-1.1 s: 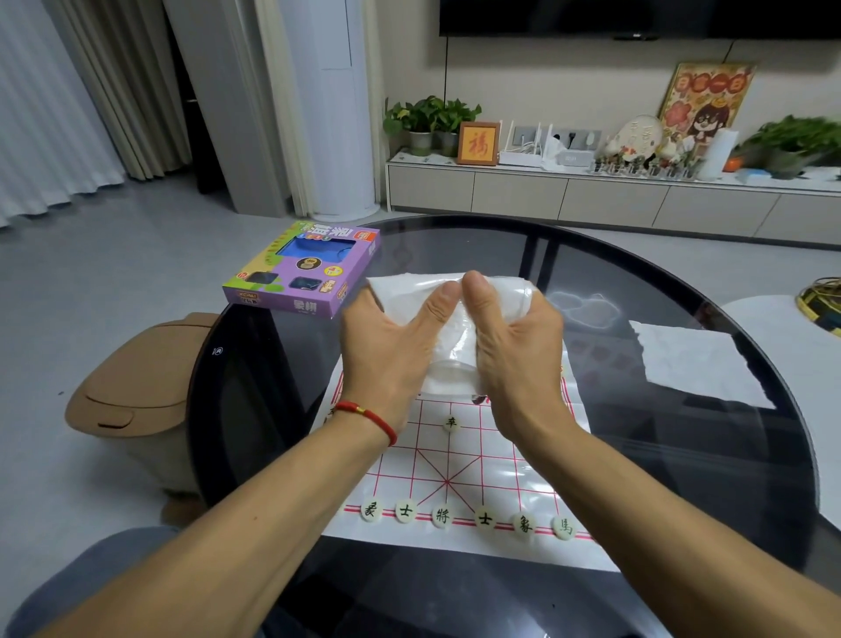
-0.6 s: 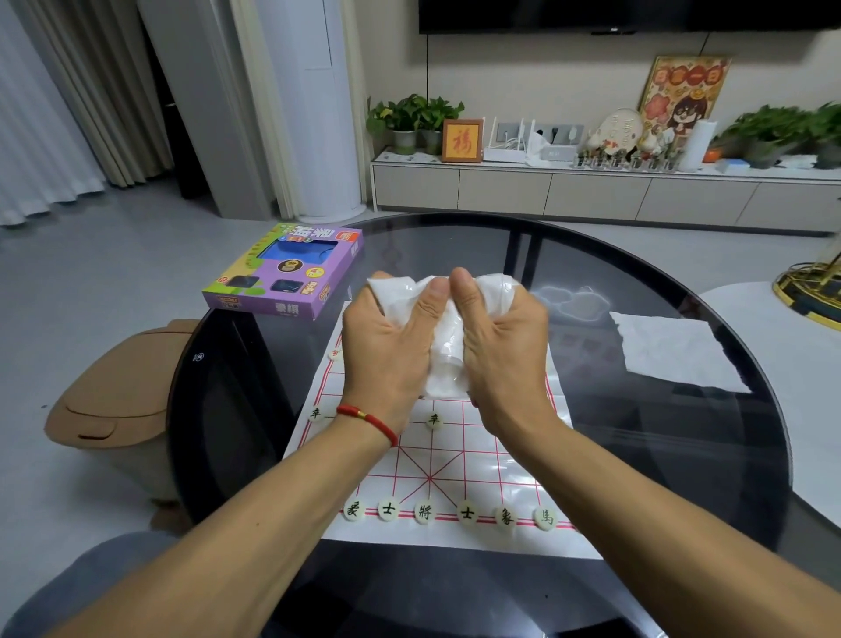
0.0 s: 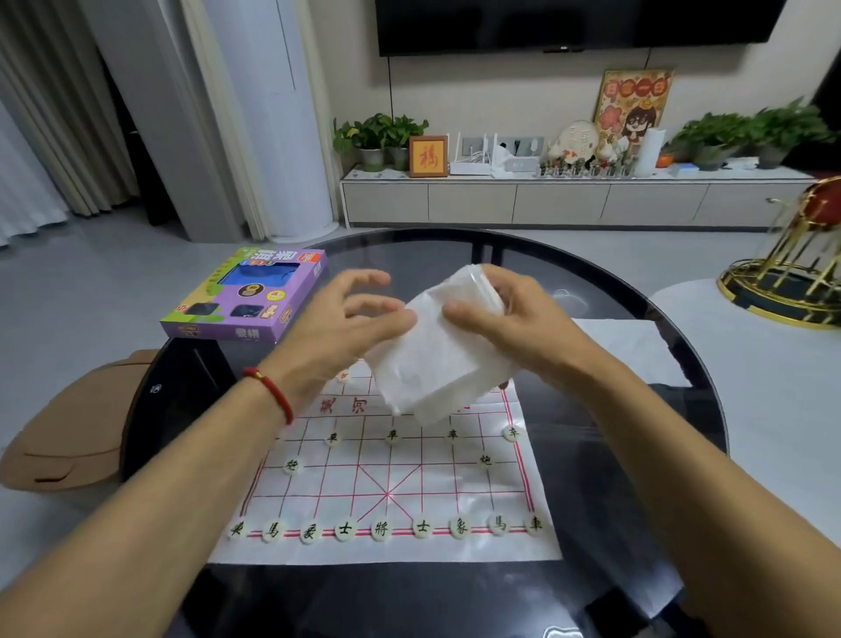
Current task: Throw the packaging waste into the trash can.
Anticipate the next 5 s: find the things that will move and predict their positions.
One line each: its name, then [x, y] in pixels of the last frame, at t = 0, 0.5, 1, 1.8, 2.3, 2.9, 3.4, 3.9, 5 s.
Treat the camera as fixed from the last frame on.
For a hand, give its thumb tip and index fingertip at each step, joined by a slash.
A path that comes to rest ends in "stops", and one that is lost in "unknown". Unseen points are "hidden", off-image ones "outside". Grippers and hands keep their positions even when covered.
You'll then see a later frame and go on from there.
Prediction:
clear plastic packaging bag: [440, 345] [478, 329] [542, 356] [384, 386] [96, 504] [76, 431] hidden hidden hidden
white tissue paper: [633, 350] [633, 350] [633, 350] [402, 279] [121, 434] [63, 395] [45, 391] [68, 417] [48, 431]
brown trash can lid: [76, 418] [76, 418] [76, 418] [76, 418] [76, 418] [76, 418] [44, 362] [93, 355] [59, 388]
left hand: [416, 320]/[400, 286] [458, 327]/[455, 316] [489, 320]/[525, 325] [361, 387]/[358, 355] [95, 481]/[34, 431] [56, 508]/[60, 469] [57, 534]/[56, 469] [58, 405]/[15, 397] [8, 449]/outside
right hand: [449, 302]/[448, 294] [500, 318]/[487, 321] [562, 355]/[548, 343] [419, 324]/[410, 311] [86, 460]/[104, 430] [68, 389]/[93, 390] [57, 378]/[68, 378] [73, 400]/[77, 395] [68, 405]/[69, 399]

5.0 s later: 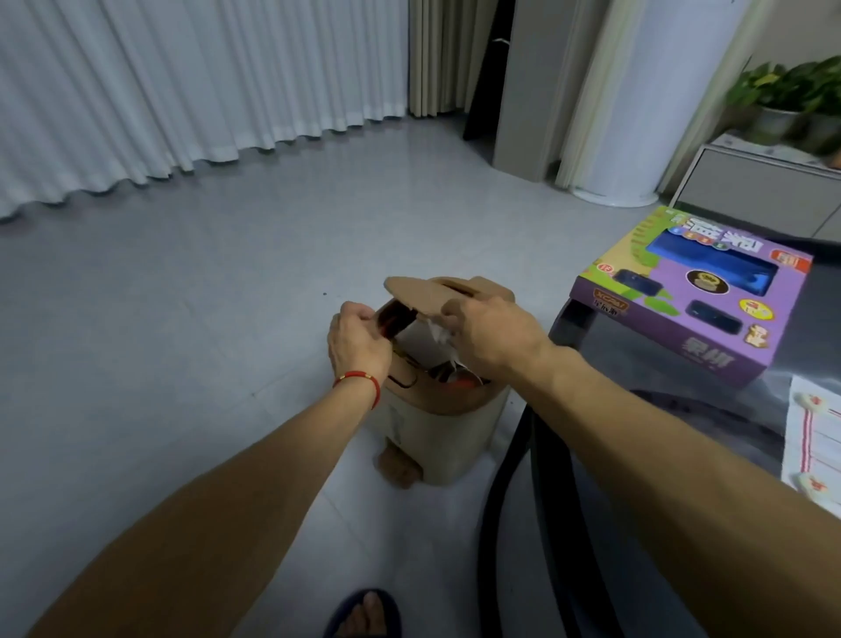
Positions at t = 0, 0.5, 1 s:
brown trash can lid: [436, 296] [450, 326] [452, 325]
left hand: [375, 331]/[372, 313] [350, 407]/[395, 344] [384, 391]/[410, 348]
right hand: [453, 327]/[447, 316] [452, 403]/[428, 366] [452, 419]/[442, 371]

